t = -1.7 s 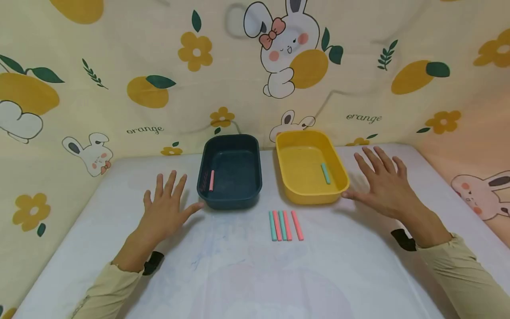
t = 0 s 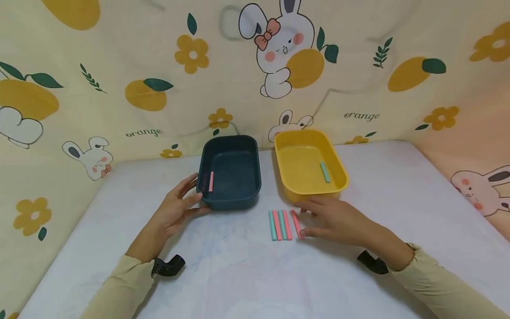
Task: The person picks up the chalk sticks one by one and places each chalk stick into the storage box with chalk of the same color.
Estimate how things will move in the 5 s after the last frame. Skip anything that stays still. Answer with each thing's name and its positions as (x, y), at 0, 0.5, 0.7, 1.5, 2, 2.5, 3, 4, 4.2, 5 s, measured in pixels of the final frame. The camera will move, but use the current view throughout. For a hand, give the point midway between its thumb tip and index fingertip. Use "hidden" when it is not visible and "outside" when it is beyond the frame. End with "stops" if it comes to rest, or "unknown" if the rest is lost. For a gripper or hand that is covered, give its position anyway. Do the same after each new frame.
pink chalk stick: (297, 225) (297, 225) (298, 226) (293, 224) (287, 209) (285, 203) (268, 197) (240, 192) (232, 191) (221, 182)
right hand: (302, 222) (300, 226) (301, 228) (298, 226) (291, 212) (289, 206) (272, 199) (244, 193) (237, 193) (226, 183)

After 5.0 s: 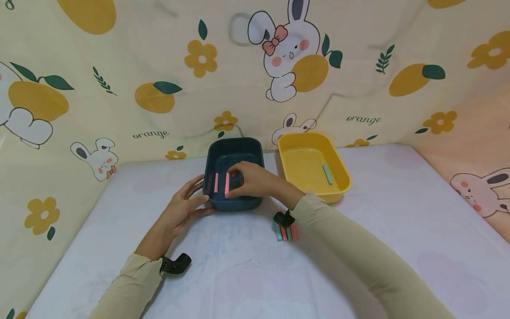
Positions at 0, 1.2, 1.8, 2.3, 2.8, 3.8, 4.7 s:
right hand: (232, 184) (224, 181) (222, 180) (233, 180) (261, 195) (289, 226) (294, 227)

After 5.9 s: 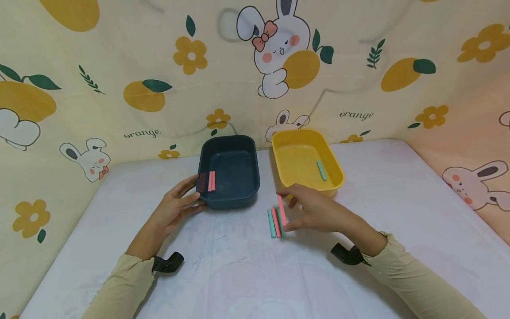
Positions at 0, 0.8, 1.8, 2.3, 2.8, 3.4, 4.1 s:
pink chalk stick: (282, 210) (278, 206) (244, 190) (232, 186) (225, 182) (218, 179) (217, 179)
right hand: (284, 212) (280, 207) (247, 191) (235, 187) (228, 182) (222, 178) (220, 179)

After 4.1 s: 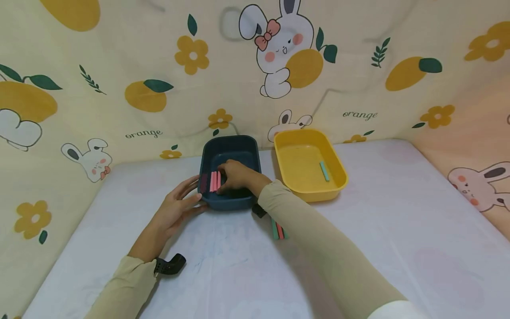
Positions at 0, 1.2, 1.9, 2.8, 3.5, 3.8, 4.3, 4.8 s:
pink chalk stick: (280, 231) (280, 231) (280, 231) (278, 225) stops
right hand: (221, 180) (235, 175) (275, 215) (281, 226) (282, 226) (282, 226) (281, 225) (280, 222)

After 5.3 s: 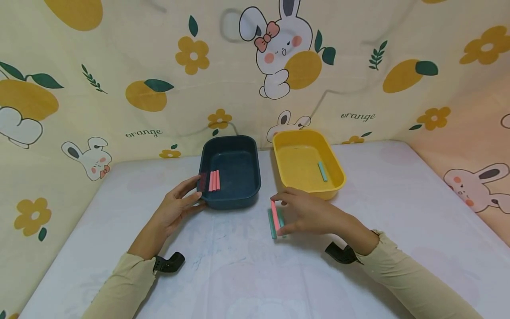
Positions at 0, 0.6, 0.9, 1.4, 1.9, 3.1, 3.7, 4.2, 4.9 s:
pink chalk stick: (276, 215) (279, 207) (280, 205) (280, 201) (277, 198) (259, 194) (247, 192) (239, 189) (237, 182)
right hand: (278, 217) (282, 208) (282, 206) (284, 202) (280, 199) (263, 196) (251, 193) (242, 191) (240, 183)

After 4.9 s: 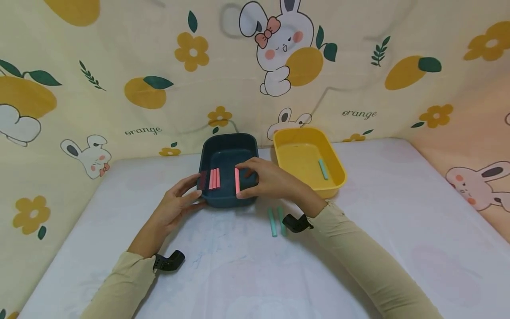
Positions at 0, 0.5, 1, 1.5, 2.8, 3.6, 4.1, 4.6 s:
pink chalk stick: (237, 181) (232, 180) (227, 177) (221, 179) stops
right hand: (241, 182) (236, 181) (231, 177) (225, 179) (223, 179) (227, 172) (259, 176) (297, 175)

